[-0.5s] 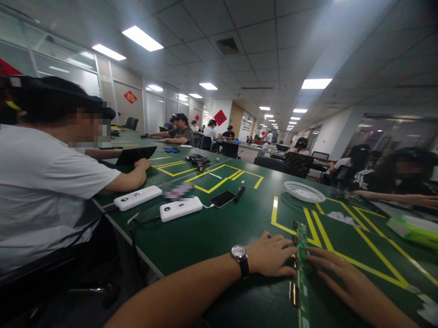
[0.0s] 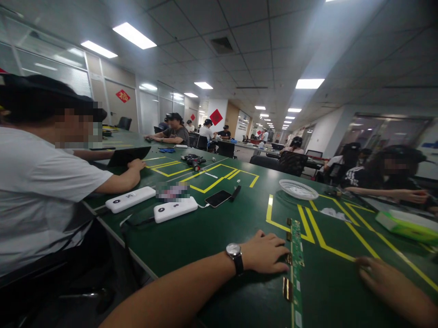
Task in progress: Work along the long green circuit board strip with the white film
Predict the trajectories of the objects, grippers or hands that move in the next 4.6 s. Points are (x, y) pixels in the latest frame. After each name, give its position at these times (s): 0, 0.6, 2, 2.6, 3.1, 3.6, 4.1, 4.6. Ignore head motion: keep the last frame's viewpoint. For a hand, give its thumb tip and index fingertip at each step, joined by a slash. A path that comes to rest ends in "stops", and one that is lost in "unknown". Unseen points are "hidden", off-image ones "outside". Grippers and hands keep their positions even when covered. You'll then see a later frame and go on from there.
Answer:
long green circuit board strip: (296, 272) (293, 272) (282, 275) (288, 290) (289, 291) (289, 291) (287, 293) (289, 283)
white film ribbon cable: (350, 279) (317, 273) (316, 276) (372, 290) (374, 284) (369, 282) (375, 288) (394, 291)
right hand: (354, 268)/(348, 265) (314, 270)/(303, 260) (308, 271)/(297, 256) (313, 272)/(299, 259) (309, 265)/(295, 252) (308, 264)/(293, 250) (309, 265)/(291, 248) (314, 259)/(295, 245)

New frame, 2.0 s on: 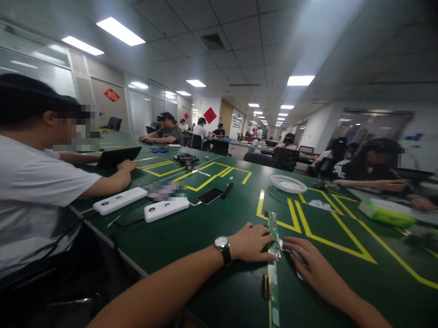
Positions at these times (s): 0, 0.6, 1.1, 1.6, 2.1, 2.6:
long green circuit board strip: (273, 267) (278, 280) (279, 281) (279, 281) (278, 283) (279, 274)
white film ribbon cable: (293, 261) (335, 269) (338, 263) (335, 263) (339, 268) (352, 268)
right hand: (298, 262)/(288, 249) (302, 263)/(289, 251) (299, 256)/(286, 245) (297, 256)/(285, 243) (299, 256)/(282, 241) (304, 250)/(285, 238)

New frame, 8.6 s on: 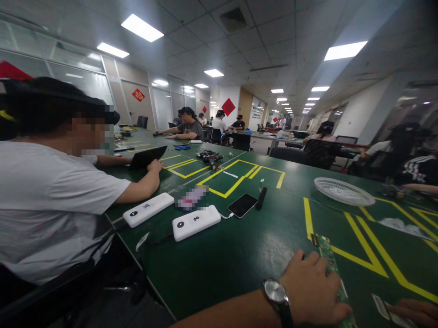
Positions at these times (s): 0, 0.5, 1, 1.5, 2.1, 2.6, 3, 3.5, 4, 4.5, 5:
long green circuit board strip: (339, 284) (339, 281) (344, 315) outside outside outside outside outside (351, 302) (435, 293) (435, 295)
white film ribbon cable: hidden hidden hidden outside outside outside outside outside (422, 325) outside outside
left hand: (355, 307)/(332, 282) (354, 308)/(332, 280) (359, 319)/(338, 284) (358, 317)/(351, 287) (363, 325)/(351, 291) (362, 324)/(351, 291) (357, 320)/(350, 290) (365, 324)/(357, 285) (341, 274)/(330, 248) (348, 294)/(347, 269) (349, 299)/(350, 275)

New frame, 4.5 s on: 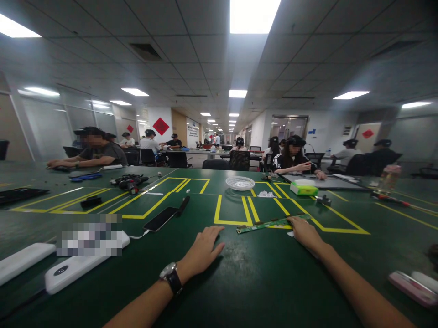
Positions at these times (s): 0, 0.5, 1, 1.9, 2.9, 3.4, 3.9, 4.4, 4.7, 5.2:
long green circuit board strip: (274, 223) (274, 224) (264, 227) (230, 258) (230, 252) (229, 244) (230, 263) (232, 283) (233, 282) (239, 281)
white film ribbon cable: (291, 233) (291, 235) (287, 235) (280, 234) hidden hidden (258, 252) (258, 252) (260, 254) (254, 255)
left hand: (224, 244)/(225, 229) (224, 247)/(227, 232) (225, 247)/(228, 233) (232, 260)/(233, 245) (234, 258)/(230, 246) (231, 251)/(231, 249) (232, 258)/(229, 247) (234, 251)/(236, 238) (238, 246)/(237, 235) (242, 248)/(238, 237)
right hand: (295, 226)/(287, 219) (294, 226)/(287, 219) (275, 226)/(272, 224) (277, 231)/(277, 231) unknown

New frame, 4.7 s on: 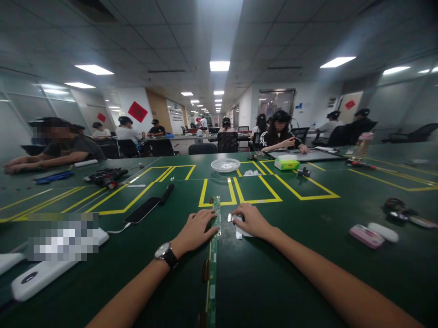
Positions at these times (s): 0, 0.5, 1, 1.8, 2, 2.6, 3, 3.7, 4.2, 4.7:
long green circuit board strip: (214, 257) (220, 255) (216, 252) (216, 256) (217, 257) (217, 261) (216, 264) (215, 261) (215, 255) (241, 209)
white film ribbon cable: (240, 230) (237, 231) (233, 229) (232, 238) (232, 241) (233, 251) (228, 249) (227, 249) (230, 257) (260, 220)
right hand: (234, 220)/(232, 216) (230, 220)/(228, 217) (228, 220)/(225, 218) (228, 220)/(225, 218) (227, 220)/(225, 218) (228, 220)/(225, 218) (227, 220)/(225, 218) (226, 221)/(222, 220) (233, 219)/(223, 220) (261, 203)/(252, 200)

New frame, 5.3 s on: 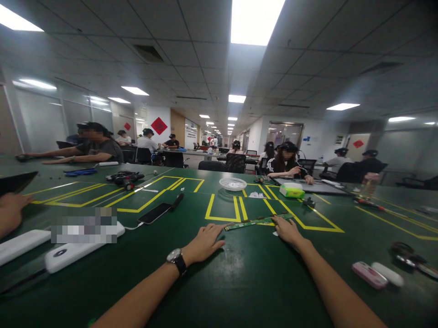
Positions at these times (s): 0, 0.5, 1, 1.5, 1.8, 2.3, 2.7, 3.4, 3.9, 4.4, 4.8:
long green circuit board strip: (259, 221) (246, 224) (219, 266) (219, 272) (219, 276) (218, 277) (216, 278) (212, 276) (213, 270) (251, 222) (250, 223)
white film ribbon cable: (276, 233) (290, 233) (290, 233) (252, 242) (231, 247) (229, 246) (229, 246) (235, 246) (237, 250) (279, 241) (282, 244)
left hand: (224, 241)/(228, 226) (222, 235)/(226, 226) (222, 247)/(227, 233) (217, 238)/(219, 228) (217, 238)/(219, 228) (219, 242)/(222, 231) (220, 244)/(224, 232) (219, 243)/(226, 231) (219, 239)/(219, 214) (219, 244)/(224, 223) (219, 244)/(224, 224)
right hand: (278, 225)/(270, 218) (261, 227)/(254, 226) (237, 242)/(228, 238) (258, 230)/(256, 230) (233, 243)/(226, 241) (231, 241)/(225, 237) (231, 242)/(223, 236) (234, 240)/(222, 237) (235, 240)/(219, 237) (272, 226)/(264, 218) (271, 227)/(264, 217)

